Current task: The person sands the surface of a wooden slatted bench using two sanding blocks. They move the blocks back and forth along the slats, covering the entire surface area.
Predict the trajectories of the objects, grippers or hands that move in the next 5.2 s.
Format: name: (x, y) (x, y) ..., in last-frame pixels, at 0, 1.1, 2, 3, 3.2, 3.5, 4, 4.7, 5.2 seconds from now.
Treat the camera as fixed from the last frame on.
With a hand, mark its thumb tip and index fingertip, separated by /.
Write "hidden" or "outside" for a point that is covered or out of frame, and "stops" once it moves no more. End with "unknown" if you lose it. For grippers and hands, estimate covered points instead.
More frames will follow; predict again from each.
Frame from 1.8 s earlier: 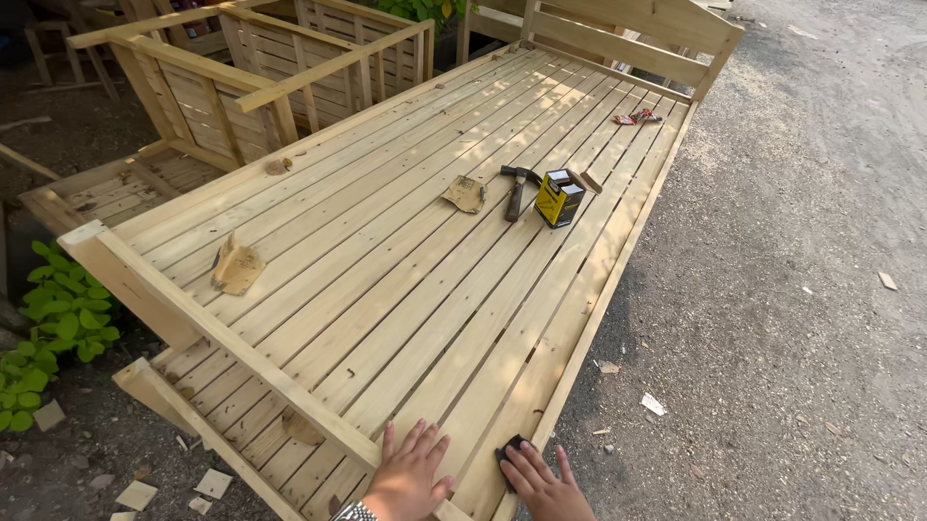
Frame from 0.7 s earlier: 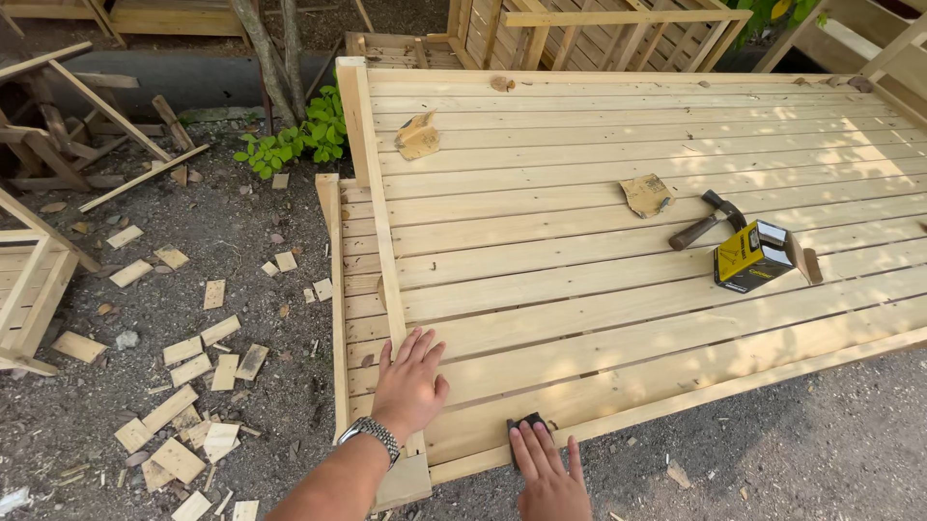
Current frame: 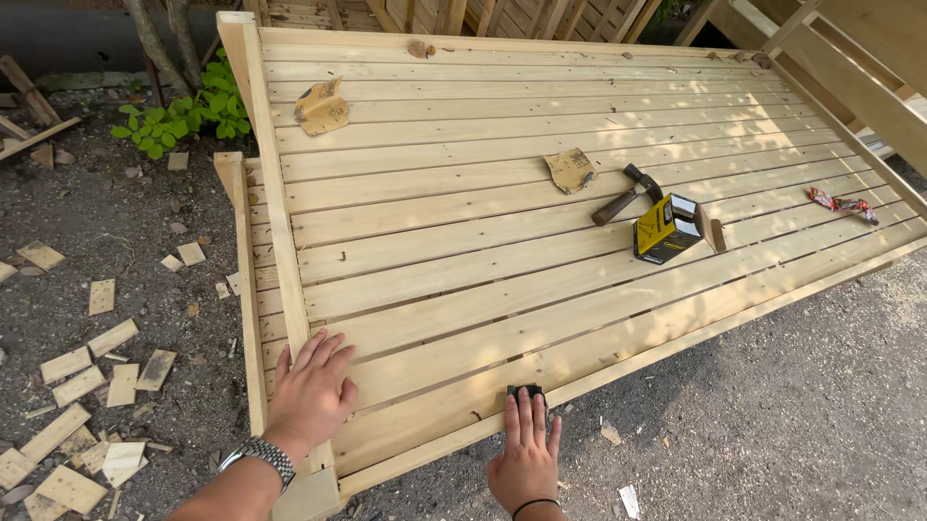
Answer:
dark folded sandpaper with tan patch: (524, 399) (551, 402) (519, 339) (449, 360) (531, 341) (411, 397) (389, 443) (432, 426) (471, 387)
left hand: (346, 383)/(350, 348) (359, 389)/(352, 340) (327, 341)/(293, 310) (330, 339)/(299, 312) (335, 336)/(301, 311) (336, 337)/(302, 311) (338, 334)/(304, 309) (335, 328)/(304, 303) (340, 335)/(302, 300)
right hand: (503, 461)/(514, 398) (551, 434)/(541, 395) (510, 360)/(510, 335) (451, 414)/(451, 375) (498, 371)/(521, 338) (414, 462)/(415, 414) (396, 504)/(395, 467) (455, 467)/(436, 447) (501, 424)/(480, 407)

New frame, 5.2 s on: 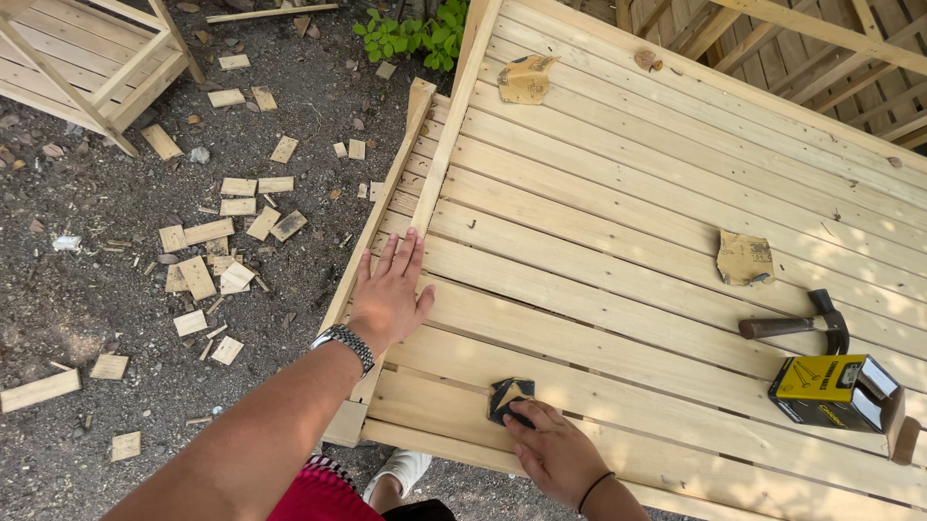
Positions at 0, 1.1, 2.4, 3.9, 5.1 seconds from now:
dark folded sandpaper with tan patch: (511, 401) (642, 405) (461, 413) (450, 407) (524, 430)
left hand: (430, 286)/(417, 238) (409, 285)/(398, 240) (433, 311)/(436, 261) (425, 312)/(424, 266) (423, 373)/(437, 341)
right hand: (519, 452)/(509, 424) (587, 410)/(623, 396) (378, 410)/(445, 405) (409, 433)/(446, 410) (461, 436)/(493, 428)

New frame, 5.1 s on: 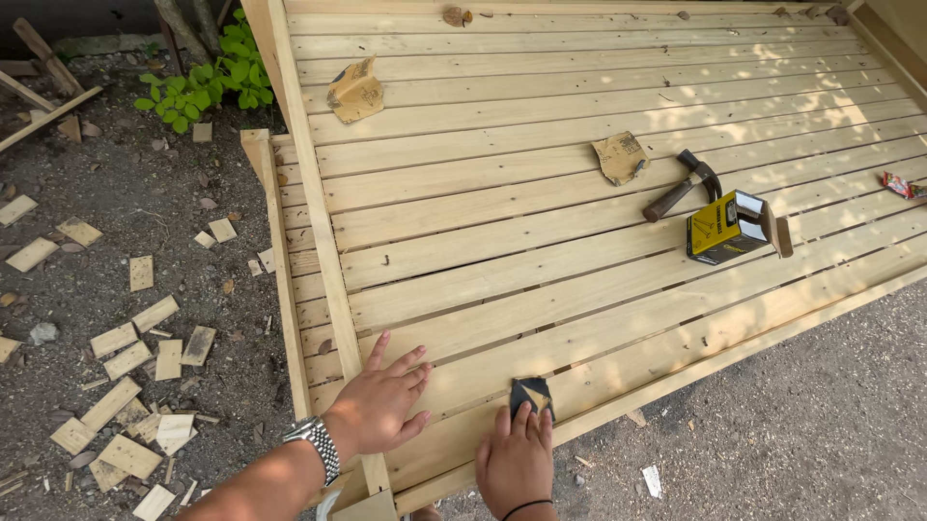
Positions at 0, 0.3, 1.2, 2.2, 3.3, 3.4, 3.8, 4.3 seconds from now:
dark folded sandpaper with tan patch: (532, 399) (520, 402) (454, 375) (574, 326) (623, 325) (570, 335) (608, 317) (582, 289)
left hand: (422, 416)/(416, 377) (412, 395)/(432, 359) (399, 368)/(409, 326) (348, 359)/(321, 315) (434, 391)/(428, 346) (442, 391)/(427, 345) (454, 393)/(445, 351) (453, 387)/(429, 344)
right hand: (485, 441)/(506, 414) (488, 458)/(500, 421) (453, 443)/(458, 400) (563, 375)/(562, 339) (579, 357)/(601, 332) (543, 386)/(560, 353) (569, 351)/(589, 325) (547, 326)/(565, 297)

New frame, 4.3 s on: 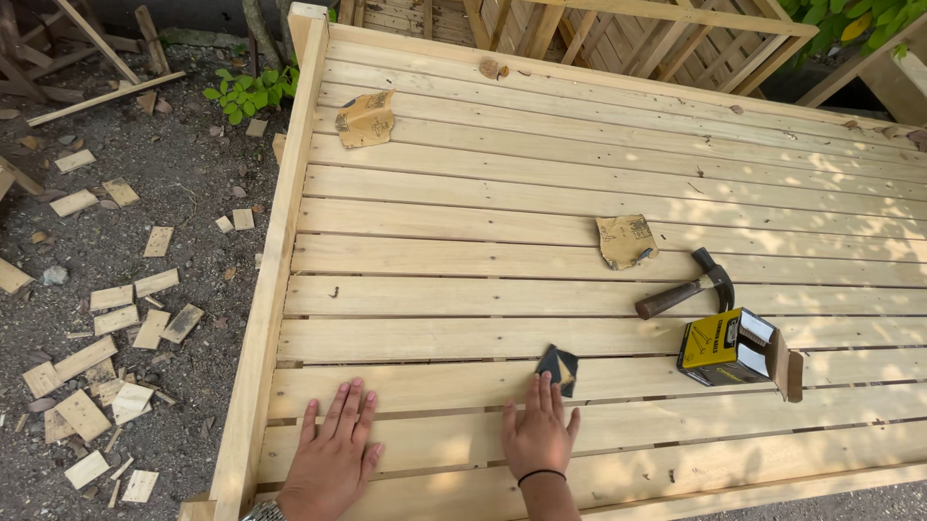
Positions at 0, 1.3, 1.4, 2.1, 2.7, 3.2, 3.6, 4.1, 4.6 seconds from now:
dark folded sandpaper with tan patch: (556, 370) (437, 376) (504, 361) (445, 374) (351, 388) (336, 379) (490, 369) (501, 377) (476, 365)
left hand: (379, 441)/(367, 388) (360, 382)/(344, 332) (343, 360)/(337, 319) (318, 358)/(340, 313) (332, 349)/(343, 317) (339, 344)/(342, 332) (343, 346)/(346, 325) (344, 347)/(346, 328) (348, 343)/(351, 317)
right hand: (507, 401)/(537, 373) (406, 441)/(426, 392) (470, 411)/(491, 374) (419, 428)/(444, 384) (344, 408)/(355, 377) (330, 403)/(349, 372) (429, 393)/(464, 366) (450, 402)/(481, 373) (439, 402)/(462, 369)

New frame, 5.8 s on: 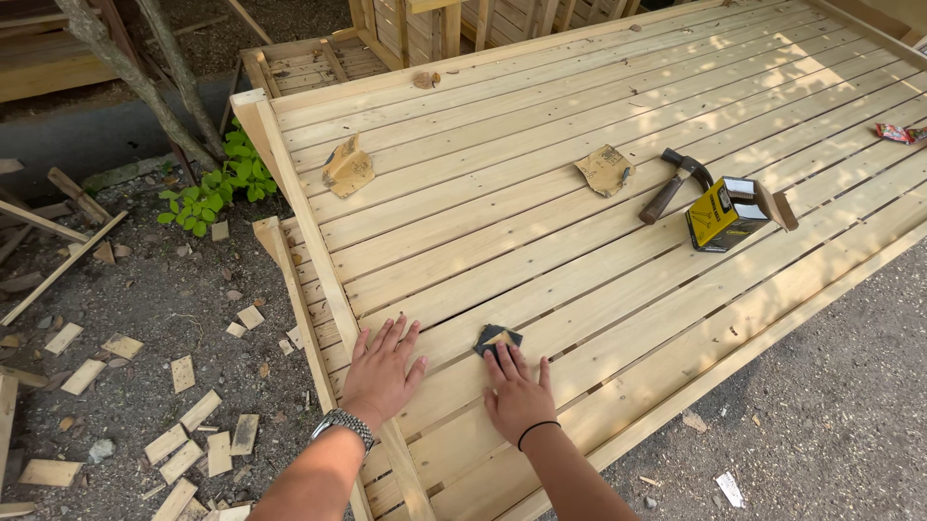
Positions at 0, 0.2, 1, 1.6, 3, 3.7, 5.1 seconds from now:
dark folded sandpaper with tan patch: (498, 343) (580, 326) (445, 389) (513, 340) (544, 269) (568, 249) (568, 249)
worn tan-backed black sandpaper sheet: (604, 169) (604, 169) (604, 169) (604, 169) (604, 169) (602, 175) (503, 322)
left hand: (422, 360)/(414, 321) (416, 365)/(411, 324) (393, 378)/(388, 338) (388, 381)/(385, 344) (489, 360)/(472, 330) (521, 350)/(510, 317) (498, 342)/(488, 321)
right hand: (489, 392)/(494, 352) (543, 366)/(559, 330) (448, 442)/(452, 394) (505, 405)/(512, 360) (522, 344)/(520, 307) (582, 225)/(592, 198) (499, 342)/(498, 313)

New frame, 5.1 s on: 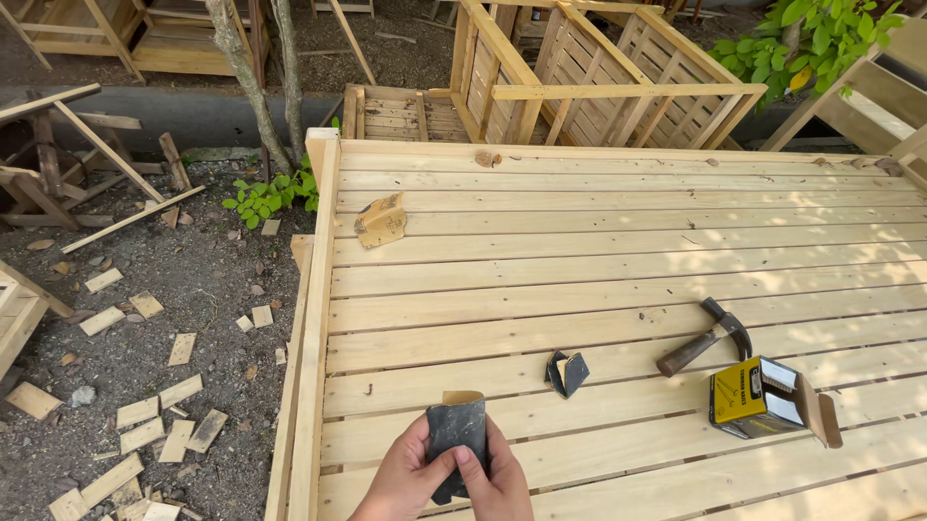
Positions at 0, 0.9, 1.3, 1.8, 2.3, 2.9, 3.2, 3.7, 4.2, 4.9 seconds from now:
dark folded sandpaper with tan patch: (566, 373) (566, 373) (566, 373) (564, 367) (469, 383) (372, 381) (426, 384) (390, 380) (393, 383) (342, 389)
worn tan-backed black sandpaper sheet: (456, 441) outside (503, 453) (647, 402) (540, 428) (618, 403) (541, 415) (582, 395) (560, 374) (595, 362)
left hand: (461, 447)/(460, 418) (437, 500)/(451, 488) (488, 455)/(491, 449) (572, 418)/(578, 384) (482, 428)/(472, 383) (417, 423)/(386, 382) (450, 431)/(425, 388) (419, 427)/(397, 387) (412, 431)/(396, 388) (376, 428)/(353, 392)
right hand: (464, 446)/(475, 412) (477, 496)/(471, 487) (536, 459)/(527, 433) (645, 425)/(648, 402) (527, 464)/(531, 426) (573, 429)/(591, 398) (532, 454)/(542, 414) (559, 432)/(569, 399) (543, 417)/(545, 381) (566, 388)/(576, 358)

